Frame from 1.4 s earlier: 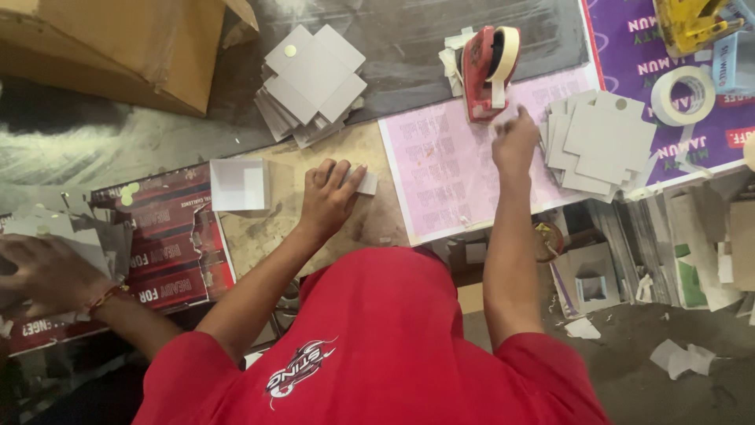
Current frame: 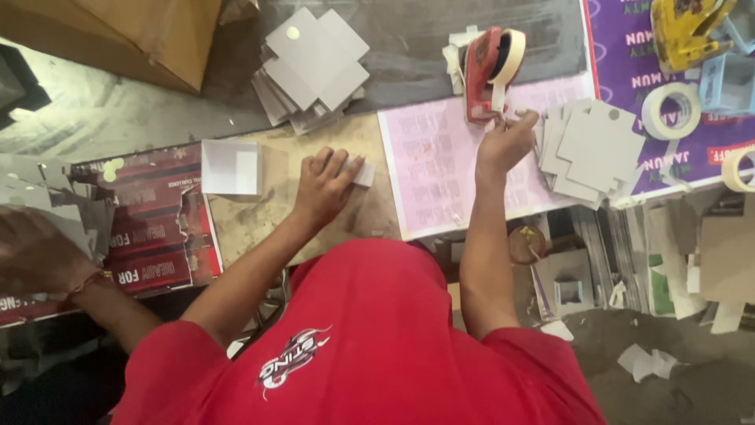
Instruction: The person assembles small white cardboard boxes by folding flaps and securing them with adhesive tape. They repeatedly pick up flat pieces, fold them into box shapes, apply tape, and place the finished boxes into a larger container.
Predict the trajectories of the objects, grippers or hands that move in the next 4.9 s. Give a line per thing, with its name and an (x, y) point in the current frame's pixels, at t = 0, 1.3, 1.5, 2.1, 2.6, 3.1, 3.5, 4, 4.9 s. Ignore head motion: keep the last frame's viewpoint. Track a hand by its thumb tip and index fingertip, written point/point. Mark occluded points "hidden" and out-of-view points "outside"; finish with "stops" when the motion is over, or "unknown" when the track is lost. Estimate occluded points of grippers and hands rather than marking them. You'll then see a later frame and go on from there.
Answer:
strip of masking tape: (510, 117) (376, 160) (375, 158) (393, 160) (385, 174) (376, 177) (368, 172) (372, 173) hidden
right hand: (501, 119)/(521, 113) (372, 183)/(391, 138) (370, 184)/(388, 137) (389, 168)/(412, 132) (386, 173)/(413, 129) (376, 178)/(397, 132) (363, 175)/(374, 143) (364, 175)/(370, 148) (370, 176)/(386, 146)

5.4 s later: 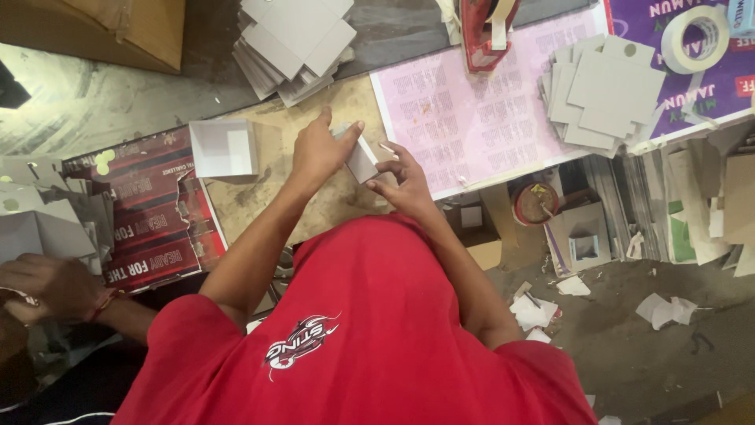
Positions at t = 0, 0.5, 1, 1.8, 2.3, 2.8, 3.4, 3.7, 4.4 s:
small white cardboard box: (356, 155) (368, 156) (372, 158) (373, 158) (372, 156) (371, 159) (371, 154) (363, 153) (398, 162)
left hand: (365, 122)/(326, 99) (372, 148)/(362, 141) (378, 152)/(367, 150) (381, 150)/(368, 150) (377, 150)/(372, 148) (377, 146)/(371, 147) (376, 142)/(370, 144) (374, 162)/(365, 150) (385, 197)/(397, 197)
right hand: (370, 186)/(383, 143) (384, 166)/(391, 130) (384, 163)/(387, 129) (384, 168)/(396, 134) (373, 167)/(378, 156) (383, 155)/(374, 159) (382, 160)/(373, 151) (383, 158)/(372, 145) (413, 181)/(434, 149)

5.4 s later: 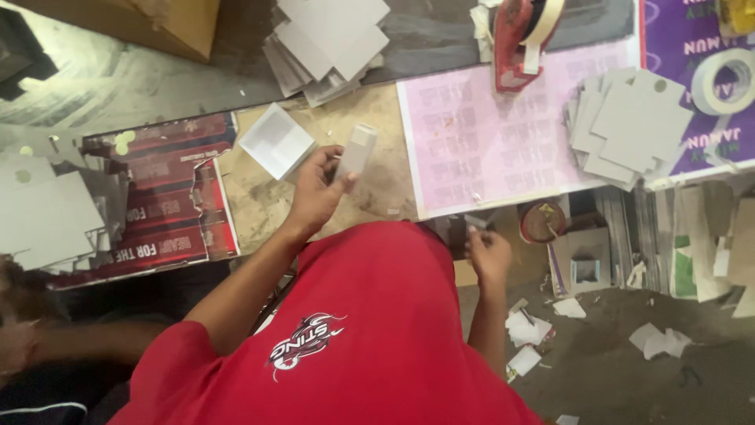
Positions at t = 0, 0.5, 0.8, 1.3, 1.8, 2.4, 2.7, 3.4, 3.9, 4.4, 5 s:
small white cardboard box: (355, 157) (484, 203) (524, 259) hidden hidden hidden hidden hidden hidden hidden hidden
small white cardboard box: (276, 142) (276, 142) (275, 139) (424, 184) (526, 259) hidden hidden hidden hidden hidden hidden
flat cross-shaped cardboard blank: (333, 28) (333, 28) (333, 28) (333, 28) (333, 28) (331, 25) (330, 18) (397, 111) (386, 153) (363, 162) (331, 134)
left hand: (353, 174)/(346, 150) (393, 197)/(402, 181) (293, 168)/(290, 160) (387, 210)/(387, 205) (402, 149)/(401, 151) (352, 72)/(351, 48) (319, 49)/(318, 19) (360, 154)/(365, 143) (383, 209)/(373, 157) (376, 181)/(364, 134) (307, 113)/(297, 99)
right hand: (472, 228)/(471, 234) (485, 213)/(500, 198) (523, 256)/(523, 257) (454, 221)/(470, 194) (529, 272)/(550, 274) (466, 239)/(467, 235) (493, 242)/(499, 240) (431, 113)/(436, 92) (392, 138)/(406, 100) (376, 159)/(358, 135) (432, 158)/(427, 160)

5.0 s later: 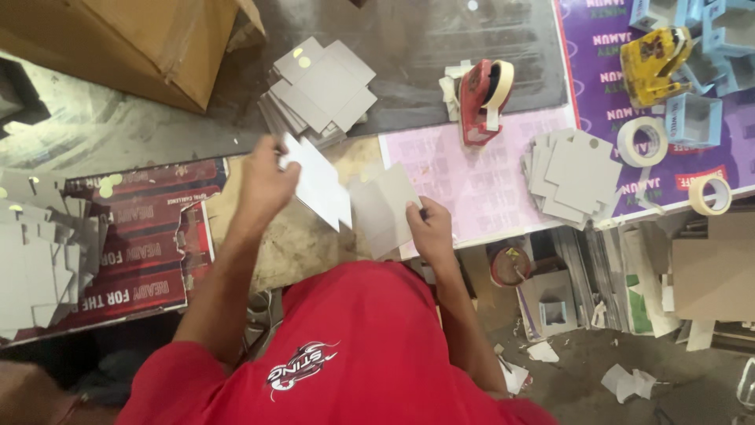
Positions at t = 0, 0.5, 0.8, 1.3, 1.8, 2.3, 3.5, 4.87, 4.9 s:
flat cross-shaped cardboard blank: (315, 181) (310, 67) stops
white cardboard box blank: (385, 210) (387, 196) (369, 197) (376, 190) (363, 203) (354, 205) (358, 210) stops
strip of masking tape: hidden hidden hidden hidden hidden hidden (470, 146) (495, 167) (496, 169)
left hand: (294, 160)/(285, 148) (348, 150)/(326, 135) (350, 189)/(354, 172) (350, 193)/(349, 173) (327, 198)/(331, 184) (326, 206)/(316, 192) (476, 99)/(504, 92) (484, 86)/(508, 82) (483, 85)/(507, 81)
right hand: (409, 202)/(404, 204) (383, 220)/(386, 204) (380, 208)/(412, 180) (396, 199)/(396, 169) (384, 205)/(388, 182) (393, 184)/(401, 160) (471, 139)/(460, 139) (475, 171)/(502, 160) (475, 173)/(504, 162)

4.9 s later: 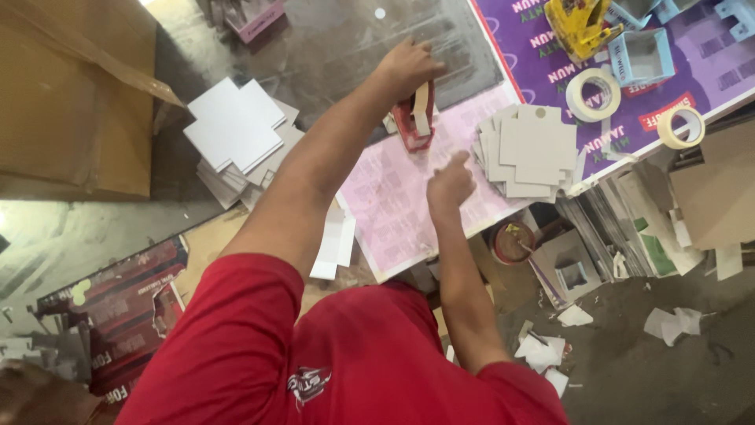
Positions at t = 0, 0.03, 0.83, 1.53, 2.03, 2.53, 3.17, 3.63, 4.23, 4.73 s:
white cardboard box blank: (334, 240) (334, 240) (333, 231) (320, 225) (325, 230) (325, 238) (306, 231) (320, 231) (320, 235) (321, 238)
strip of masking tape: (458, 158) (460, 160) (363, 185) (365, 184) (331, 189) (332, 198) (326, 193) (337, 195) stops
left hand: (420, 85)/(441, 74) (418, 85)/(441, 74) (324, 207)/(323, 204) (297, 218)/(302, 208) (319, 231)/(320, 218) (331, 254)/(324, 221) (301, 232)/(281, 210) (326, 243)/(323, 214) (331, 246)/(321, 214) (329, 250)/(324, 221)
right hand: (440, 167)/(463, 150) (441, 169)/(465, 150) (343, 225)/(361, 182) (343, 241)/(361, 182) (339, 227)/(333, 189) (318, 251)/(333, 197) (337, 221)/(328, 189) (329, 233)/(338, 193) (319, 233)/(339, 196) (319, 236)/(337, 198)

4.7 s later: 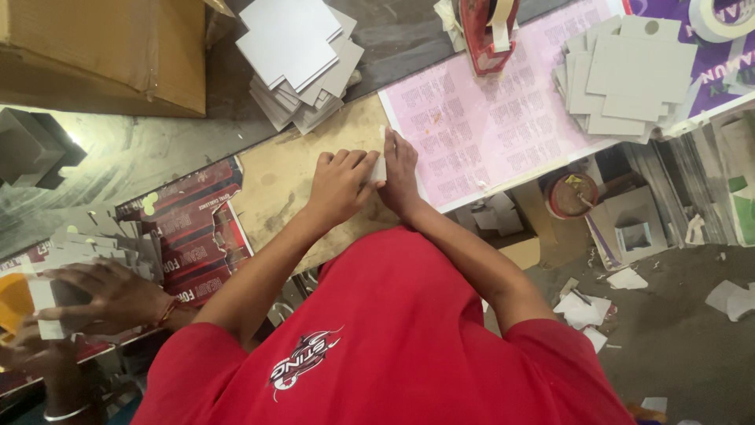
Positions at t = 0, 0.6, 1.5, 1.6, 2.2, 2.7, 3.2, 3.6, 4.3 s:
strip of masking tape: (388, 132) (418, 142) (414, 148) (411, 149) (412, 157) (420, 145) (418, 151) (408, 155) (401, 144)
right hand: (369, 170)/(390, 130) (395, 180)/(423, 135) (417, 166)/(419, 141) (413, 167)/(415, 142) (419, 159)/(419, 156) (423, 157)/(423, 136) (416, 163)/(419, 140) (413, 166)/(419, 135) (398, 172)/(407, 128)

